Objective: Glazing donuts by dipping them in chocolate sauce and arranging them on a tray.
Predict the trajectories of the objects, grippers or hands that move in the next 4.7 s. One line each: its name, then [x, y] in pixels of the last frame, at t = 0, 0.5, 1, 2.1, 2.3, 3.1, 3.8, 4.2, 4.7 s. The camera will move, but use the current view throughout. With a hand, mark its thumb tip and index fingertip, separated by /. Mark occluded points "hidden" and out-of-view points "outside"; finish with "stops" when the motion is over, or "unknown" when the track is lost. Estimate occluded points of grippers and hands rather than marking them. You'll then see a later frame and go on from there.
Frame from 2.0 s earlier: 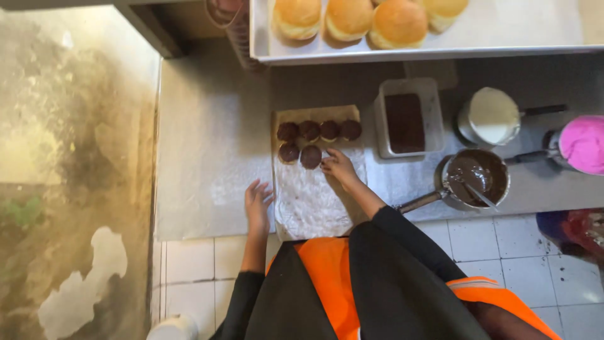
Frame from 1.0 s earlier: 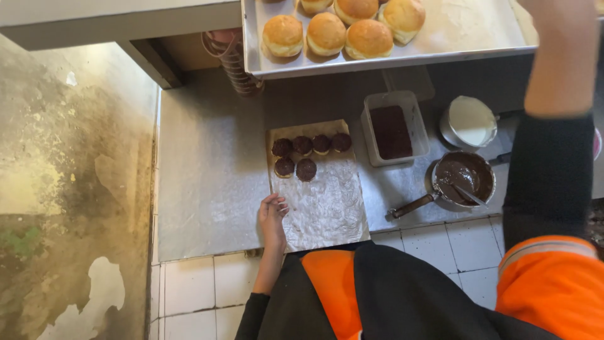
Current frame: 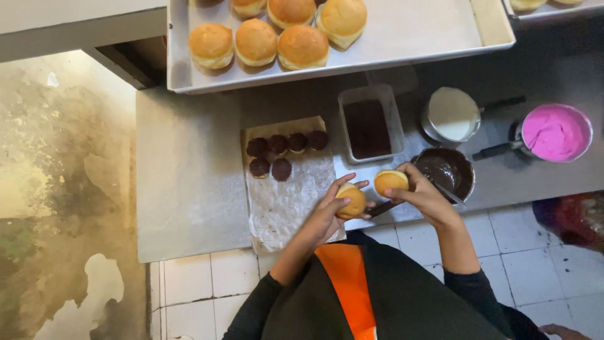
round donut: [350, 201] [363, 188] [397, 209] [436, 176] [449, 176] [449, 175] [373, 127] [359, 127] [368, 119]
round donut: [391, 183] [464, 155] [455, 172] [481, 166] [487, 170] [479, 171] [489, 173] [492, 177] [482, 171]
left hand: [348, 199]/[353, 174] [353, 183]/[360, 170] [396, 200]/[397, 191] [434, 176]/[426, 171] [443, 176]/[438, 172] [436, 176]/[436, 172] [378, 132]/[377, 127] [369, 137]/[370, 129] [367, 121]/[366, 116]
right hand: [386, 191]/[388, 178] [471, 158]/[469, 148] [455, 185]/[453, 177] [492, 174]/[493, 174] [490, 179]/[493, 177] [488, 180]/[488, 176] [496, 183]/[489, 176] [500, 189]/[491, 182] [489, 180]/[482, 174]

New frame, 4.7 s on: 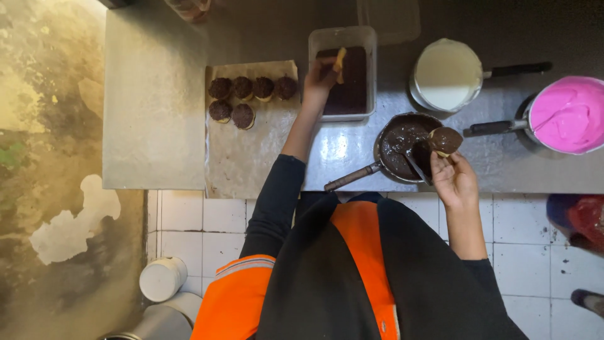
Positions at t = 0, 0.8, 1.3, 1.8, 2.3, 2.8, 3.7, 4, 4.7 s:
round donut: [340, 65] [249, 105] [246, 104] [226, 94] stops
round donut: [445, 141] [298, 124] [282, 104] [277, 97] [277, 97] [283, 96] [328, 29] [324, 45] [345, 38]
left hand: [336, 68]/[335, 62] [255, 114]/[252, 113] [250, 126]/[251, 125] [243, 122]/[245, 120] [238, 116]/[239, 113] [233, 116]/[236, 111] [235, 113]/[238, 110] [234, 113]/[238, 110] [237, 118]/[240, 112]
right hand: [452, 152]/[448, 144] [311, 129]/[305, 124] [291, 111]/[293, 108] [292, 118]/[300, 103] [293, 106]/[299, 92] [298, 97]/[296, 97] [333, 38]/[334, 32] [324, 58]/[322, 54] [354, 49]/[352, 47]

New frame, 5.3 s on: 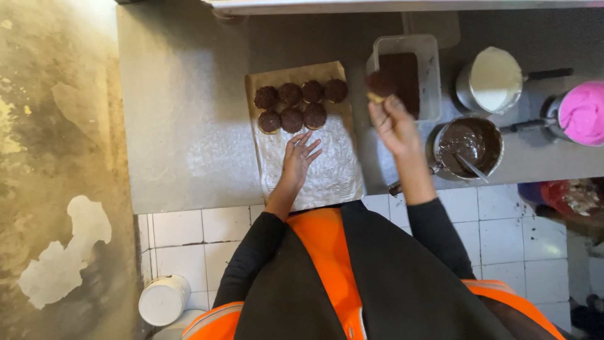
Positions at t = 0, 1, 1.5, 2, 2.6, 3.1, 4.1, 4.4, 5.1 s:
round donut: [380, 86] [329, 128] stops
round donut: outside outside outside [493, 25] [371, 197] [366, 177] [373, 191] [375, 190] [411, 165]
round donut: hidden hidden hidden [505, 49] [422, 207] [480, 184] [463, 163] [451, 159] [488, 163]
left hand: [303, 141]/[303, 135] [235, 171]/[234, 160] [225, 176]/[223, 166] [267, 186]/[270, 171] [387, 217]/[397, 185] [384, 183]/[396, 167] [400, 190]/[398, 178] [399, 190]/[397, 178] [444, 177]/[432, 157]
right hand: [388, 102]/[385, 94] [329, 170]/[317, 154] unknown

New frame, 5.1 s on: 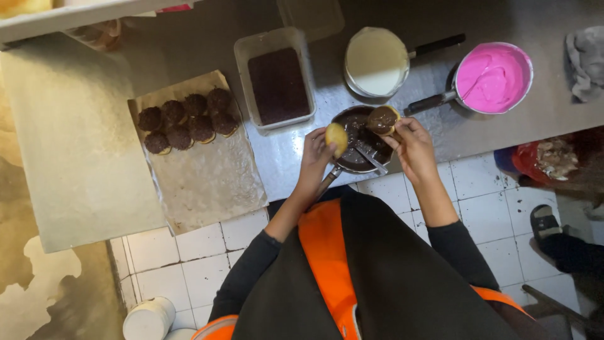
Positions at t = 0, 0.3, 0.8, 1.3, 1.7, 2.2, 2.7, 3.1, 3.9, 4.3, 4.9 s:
round donut: [336, 140] [357, 129] [355, 129] [355, 128] [336, 113] [287, 76] [286, 80] [235, 96] [173, 166] [171, 172] [171, 172]
round donut: [382, 120] [384, 117] [373, 126] [393, 122] [410, 121] [415, 130] [405, 127] [320, 102] [273, 86] [279, 72] [207, 159]
left hand: [334, 145]/[326, 128] [354, 133]/[351, 125] [352, 134]/[358, 129] [339, 129]/[353, 122] [320, 119]/[325, 118] [292, 85]/[286, 69] [278, 81]/[276, 79] [232, 110]/[227, 102] [183, 169]/[183, 166] [191, 178]/[186, 174] [186, 184]/[185, 178]
right hand: [399, 124]/[398, 124] [391, 130]/[390, 124] [377, 143]/[373, 135] [401, 133]/[396, 122] [413, 132]/[406, 122] [420, 139]/[411, 127] [413, 135]/[405, 126] [343, 96]/[337, 92] [301, 75]/[300, 72] [315, 76]/[311, 70] [234, 153]/[233, 149]

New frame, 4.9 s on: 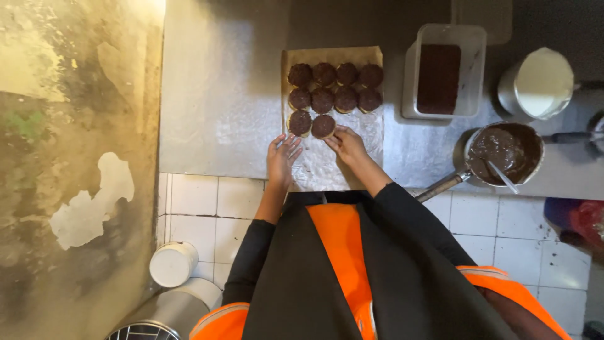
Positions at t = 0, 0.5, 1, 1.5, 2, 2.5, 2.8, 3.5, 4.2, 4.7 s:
round donut: hidden hidden hidden outside [403, 162] [438, 188] [448, 197] [449, 201] [451, 196] [459, 182]
round donut: hidden hidden hidden [554, 20] [415, 192] [439, 235] [461, 242] [486, 162] [480, 161] [515, 156]
left hand: [287, 143]/[284, 137] [280, 145]/[281, 137] [266, 153]/[267, 146] [321, 136]/[324, 120] [389, 148]/[394, 138] [445, 177]/[448, 176] [455, 187]/[458, 186] [454, 189]/[457, 189] [452, 182]/[458, 182] [459, 180]/[452, 163]
right hand: [336, 130]/[334, 127] [349, 122]/[356, 111] unknown

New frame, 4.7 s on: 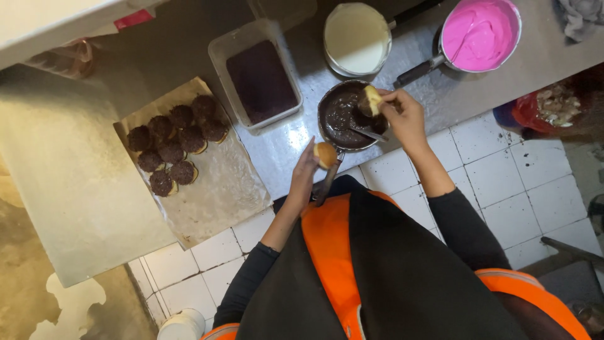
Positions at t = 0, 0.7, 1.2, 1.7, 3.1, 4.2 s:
round donut: [325, 155] [347, 119] [348, 118] [353, 122] [253, 72] [245, 92]
round donut: [370, 101] [368, 113] [362, 117] [378, 116] [392, 121] [359, 122]
left hand: [317, 156]/[315, 138] [341, 126]/[337, 121] [345, 125]/[347, 120] [337, 124]/[345, 123] [261, 79]/[262, 70] [235, 106]/[236, 94]
right hand: [382, 104]/[382, 102] [376, 121]/[377, 118] [368, 128]/[368, 123] [393, 119]/[389, 114] [402, 128]/[393, 121] [372, 128]/[362, 120]

